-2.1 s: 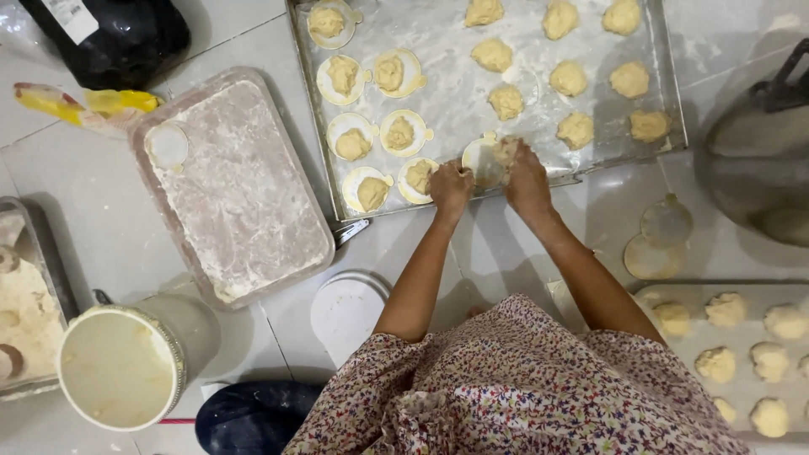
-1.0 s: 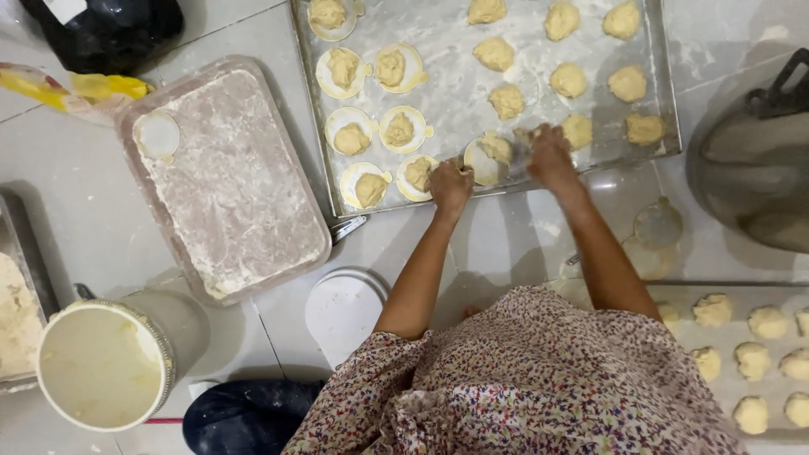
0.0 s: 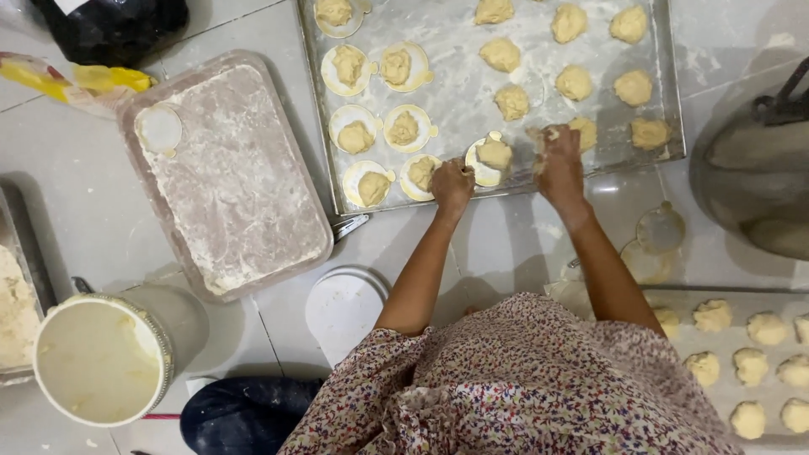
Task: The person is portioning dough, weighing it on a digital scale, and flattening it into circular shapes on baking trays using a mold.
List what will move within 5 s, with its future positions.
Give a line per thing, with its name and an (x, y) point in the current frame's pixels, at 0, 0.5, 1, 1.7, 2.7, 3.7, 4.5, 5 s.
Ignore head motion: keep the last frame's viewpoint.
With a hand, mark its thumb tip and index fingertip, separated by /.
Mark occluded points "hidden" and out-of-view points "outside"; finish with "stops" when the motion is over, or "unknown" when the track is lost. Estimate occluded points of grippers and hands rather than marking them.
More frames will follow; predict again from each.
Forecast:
round plastic disc with tab: (488, 162) (488, 162) (494, 149) (498, 143) (490, 132) (467, 131) (434, 23) outside
yellow dough ball: (494, 154) (493, 155) (498, 141) (501, 135) (493, 121) (473, 127) (439, 19) outside
left hand: (468, 172)/(467, 176) (467, 172)/(467, 173) (470, 167)/(474, 159) (471, 165)/(475, 157) (465, 155)/(469, 147) (444, 136)/(447, 131) (204, 193)/(184, 188) (202, 139)/(178, 153)
right hand: (540, 164)/(539, 146) (516, 171)/(519, 160) (524, 154)/(529, 144) (529, 161)/(524, 135) (525, 136)/(527, 138) (497, 103)/(488, 96) (476, 6)/(470, 12) (491, 9)/outside

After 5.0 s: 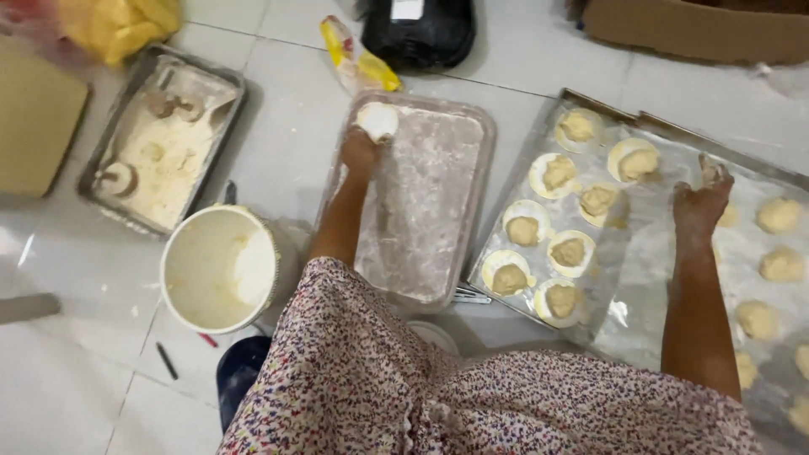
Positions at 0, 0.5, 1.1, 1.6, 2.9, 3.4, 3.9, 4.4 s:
round plastic disc with tab: (377, 121) (380, 117) (647, 254) (660, 246) (634, 236) (635, 237) (635, 237) (643, 232)
yellow dough ball: (676, 266) (676, 266) (676, 266) (676, 266) (651, 239) (671, 234) (627, 234) (638, 228)
left hand: (386, 137)/(362, 136) (366, 120)/(335, 115) (592, 244)/(593, 229) (594, 252)/(600, 243) (591, 250)/(590, 252) (597, 253)/(595, 254) (596, 255)/(597, 257) (595, 246)/(600, 242)
right hand: (687, 184)/(712, 162) (805, 320)/outside (679, 263)/(674, 250) (681, 256)/(687, 242) (610, 253)/(617, 250) (683, 237)/(684, 242) (643, 271)/(650, 243) (645, 245)/(667, 220)

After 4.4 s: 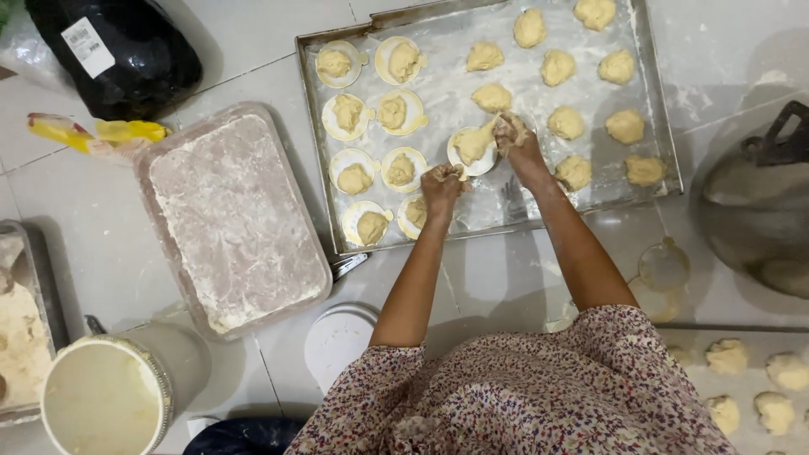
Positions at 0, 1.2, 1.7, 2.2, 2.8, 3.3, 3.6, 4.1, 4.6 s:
round plastic disc with tab: (473, 152) (464, 145) (465, 157) (466, 162) (453, 167) (468, 184) (470, 185) (481, 162) (492, 150)
yellow dough ball: (474, 144) (461, 140) (462, 154) (466, 165) (452, 167) (465, 178) (467, 182) (480, 163) (488, 152)
left hand: (458, 177)/(461, 170) (457, 171)/(458, 161) (450, 175)/(452, 164) (444, 179)/(445, 166) (439, 182)/(440, 169) (470, 200)/(467, 190) (481, 204)/(477, 198) (491, 222)/(481, 207) (502, 271)/(489, 250)
right hand: (499, 146)/(502, 112) (495, 151)/(492, 137) (523, 157)/(542, 126) (521, 149)/(501, 119) (496, 168)/(493, 159) (552, 178)/(542, 159) (500, 195)/(501, 187) (494, 147)/(493, 141) (501, 132)/(495, 123)

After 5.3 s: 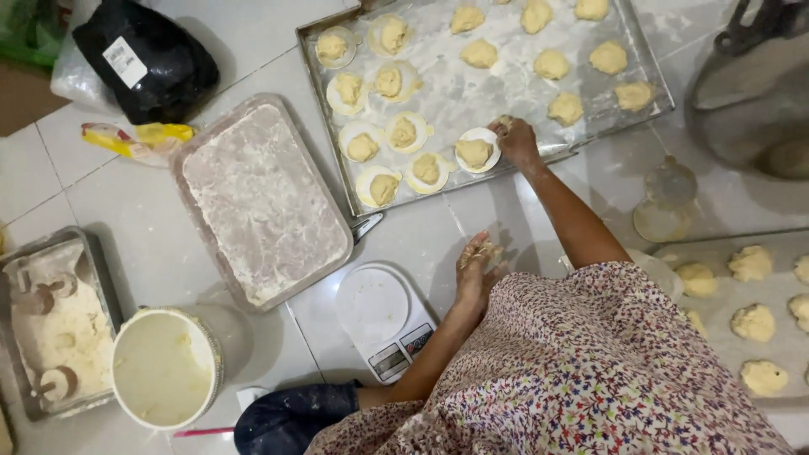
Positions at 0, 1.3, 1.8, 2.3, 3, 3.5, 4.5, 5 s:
yellow dough ball: (474, 153) (476, 135) stops
left hand: (491, 251)/(485, 233) (400, 222)/(417, 213) (360, 273)/(356, 251) (362, 241)/(377, 226) (359, 237)/(369, 229) (370, 231)/(378, 222) (431, 247)/(406, 219) (399, 250)/(354, 230)
right hand: (503, 135)/(489, 127) (546, 149)/(537, 111) outside/(767, 247) outside outside outside outside outside

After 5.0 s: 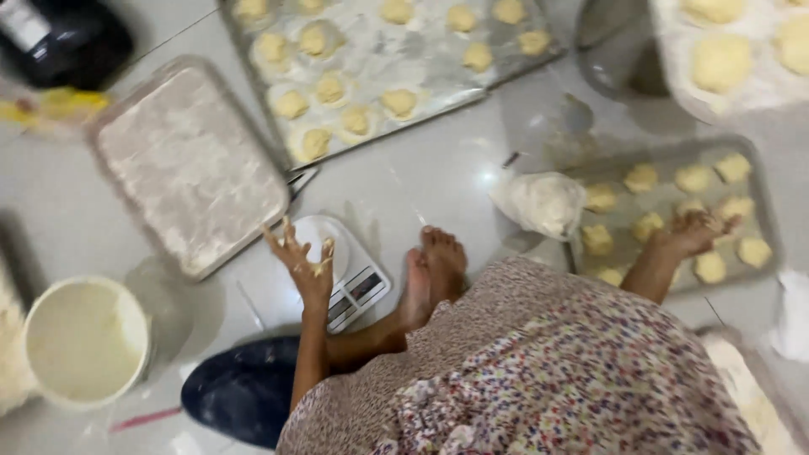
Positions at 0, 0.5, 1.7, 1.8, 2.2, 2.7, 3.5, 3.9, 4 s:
left hand: (332, 241)/(281, 223) (322, 232)/(268, 210) (345, 224)/(301, 189) (345, 224)/(304, 190) (344, 224)/(301, 188) (344, 227)/(304, 191) (346, 235)/(308, 199) stops
right hand: (746, 228)/(737, 221) outside outside outside outside outside outside (727, 242)/(791, 239) (737, 237)/(796, 236)

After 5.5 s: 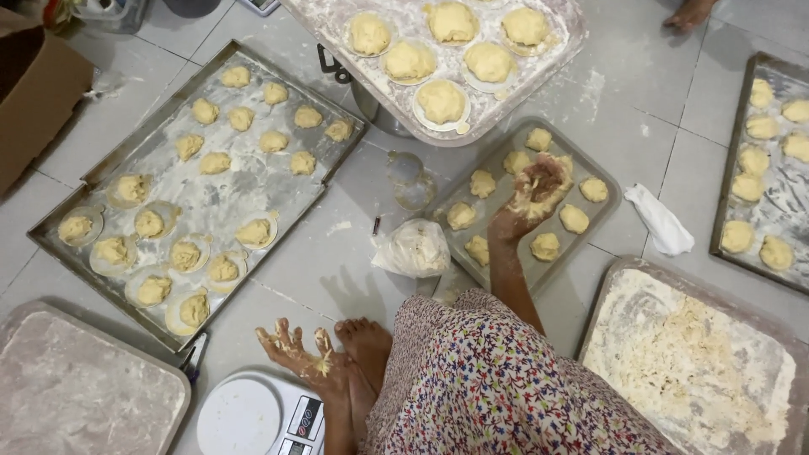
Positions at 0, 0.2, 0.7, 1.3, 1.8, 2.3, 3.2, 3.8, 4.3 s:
translucent dough-smeared plastic disc: (413, 190) (413, 190) (413, 190) (413, 190) (411, 195) (340, 227) (295, 282) (304, 270) (378, 195)
floured plastic tray holding discs: (645, 70) (645, 70) (645, 70) (645, 70) (645, 70) (645, 70) (589, 83) (578, 99) (622, 126)
left hand: (322, 333)/(263, 334) (301, 336)/(247, 343) (306, 306)/(285, 290) (340, 268)/(327, 246) (369, 229)/(358, 214) (335, 236)/(328, 230) (285, 288)/(285, 283) (299, 279)/(295, 272) (374, 216)/(351, 194)
right hand: (528, 171)/(551, 159) (601, 144)/(641, 139) (536, 133)/(526, 111) (419, 192)/(434, 167) (414, 181)/(418, 176) (542, 144)/(538, 136) (596, 69)/(610, 75) (582, 85)/(592, 81) (683, 144)/(693, 158)

